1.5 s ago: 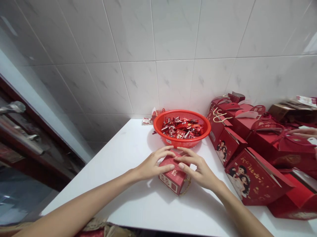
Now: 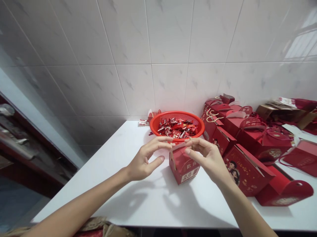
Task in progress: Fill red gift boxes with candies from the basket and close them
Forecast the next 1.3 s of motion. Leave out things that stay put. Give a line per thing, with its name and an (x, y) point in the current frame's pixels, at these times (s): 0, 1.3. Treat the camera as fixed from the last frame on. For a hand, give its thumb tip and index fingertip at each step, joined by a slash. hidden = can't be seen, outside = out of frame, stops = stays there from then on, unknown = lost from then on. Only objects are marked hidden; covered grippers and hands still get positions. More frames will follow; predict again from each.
left hand: (164, 157)/(174, 149) (167, 157)/(170, 158)

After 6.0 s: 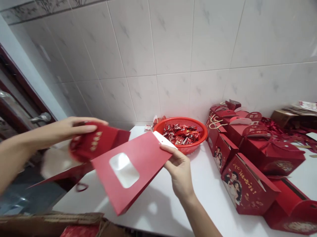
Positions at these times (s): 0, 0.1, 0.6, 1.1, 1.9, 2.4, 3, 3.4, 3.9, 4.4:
tall red gift box with window: (131, 168) (150, 163) (167, 160) (169, 161) (176, 169) (182, 175) stops
small red gift box with rounded top flaps: (99, 143) (131, 132) (141, 137) (148, 130) stops
red gift box with white interior and dark cord: (62, 168) (111, 148) (114, 157) (123, 149) (136, 139) stops
left hand: (105, 124)/(103, 124) (129, 123)/(129, 121) (140, 132)/(138, 125) unknown
right hand: (159, 158)/(161, 146) (170, 155)/(170, 145) (181, 157)/(166, 147) (179, 160)/(171, 149) (178, 155)/(182, 158) (196, 159)/(201, 171) (189, 166)/(194, 174) stops

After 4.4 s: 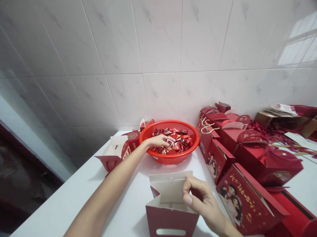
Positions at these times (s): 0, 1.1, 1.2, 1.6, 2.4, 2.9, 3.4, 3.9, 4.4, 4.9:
tall red gift box with window: (172, 210) (171, 208) (171, 208) (171, 204) (171, 202) (171, 204) (172, 205) (172, 206) (171, 209) (171, 209)
handful of red wrapped candies: hidden hidden hidden hidden hidden hidden hidden (166, 138) (166, 138) (159, 140)
left hand: (167, 148)/(170, 149) (171, 139)/(169, 139) (168, 135)/(166, 136) (172, 122)/(168, 124) (165, 141)/(163, 141) (161, 152)/(167, 144) (165, 144)/(168, 143) (164, 140)/(169, 135) (167, 136)/(167, 135) (158, 135)/(163, 137)

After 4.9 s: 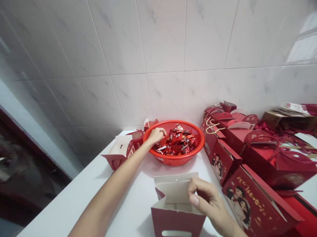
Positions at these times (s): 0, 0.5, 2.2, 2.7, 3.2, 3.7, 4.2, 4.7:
tall red gift box with window: (177, 209) (177, 207) (186, 182) (185, 185) (184, 187) (184, 186) stops
handful of red wrapped candies: (163, 140) (163, 148) hidden (158, 166) (194, 158) (190, 163) (188, 168) (186, 174)
left hand: (162, 135)/(167, 136) (169, 152)/(168, 148) unknown
right hand: (189, 195)/(195, 205) (189, 194)/(195, 204) (193, 174)/(190, 157) (192, 175)/(189, 154) (192, 174)/(192, 153) (192, 174)/(189, 155) stops

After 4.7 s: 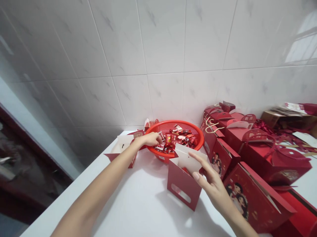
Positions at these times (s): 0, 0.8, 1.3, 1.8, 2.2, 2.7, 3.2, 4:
tall red gift box with window: (185, 180) (185, 179) (185, 179) (185, 179) (185, 180) (182, 181) (182, 186) (182, 185)
small bunch of wrapped candies: hidden hidden (166, 145) (171, 138) hidden hidden hidden hidden
left hand: (156, 144)/(162, 146) (165, 142)/(166, 142) (170, 150)/(165, 151) (175, 128)/(174, 133) (184, 152)/(190, 145) (178, 172)/(176, 149) (177, 172)/(182, 167) (175, 174)/(180, 161)
right hand: (193, 172)/(189, 154) (193, 172)/(189, 154) (193, 172)/(189, 154) (192, 172)/(189, 153) (193, 171)/(189, 153) (195, 178)/(196, 149) (192, 170)/(184, 170) (190, 171)/(186, 173)

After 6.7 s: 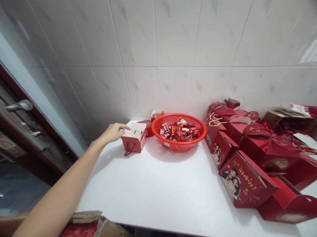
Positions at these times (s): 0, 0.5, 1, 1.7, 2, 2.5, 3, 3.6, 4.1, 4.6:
red gift box with white interior and dark cord: (134, 138) (170, 158) (175, 163) (171, 168) (171, 168) (169, 168) (169, 168) (169, 166) (168, 164) (169, 167)
left hand: (124, 132)/(130, 131) (157, 143)/(167, 141) (169, 162)/(171, 144) (165, 165)/(171, 149) (162, 146)/(164, 143) (169, 142)/(170, 140) (168, 143)/(168, 140) (177, 127)/(175, 127) (173, 125)/(172, 126) unknown

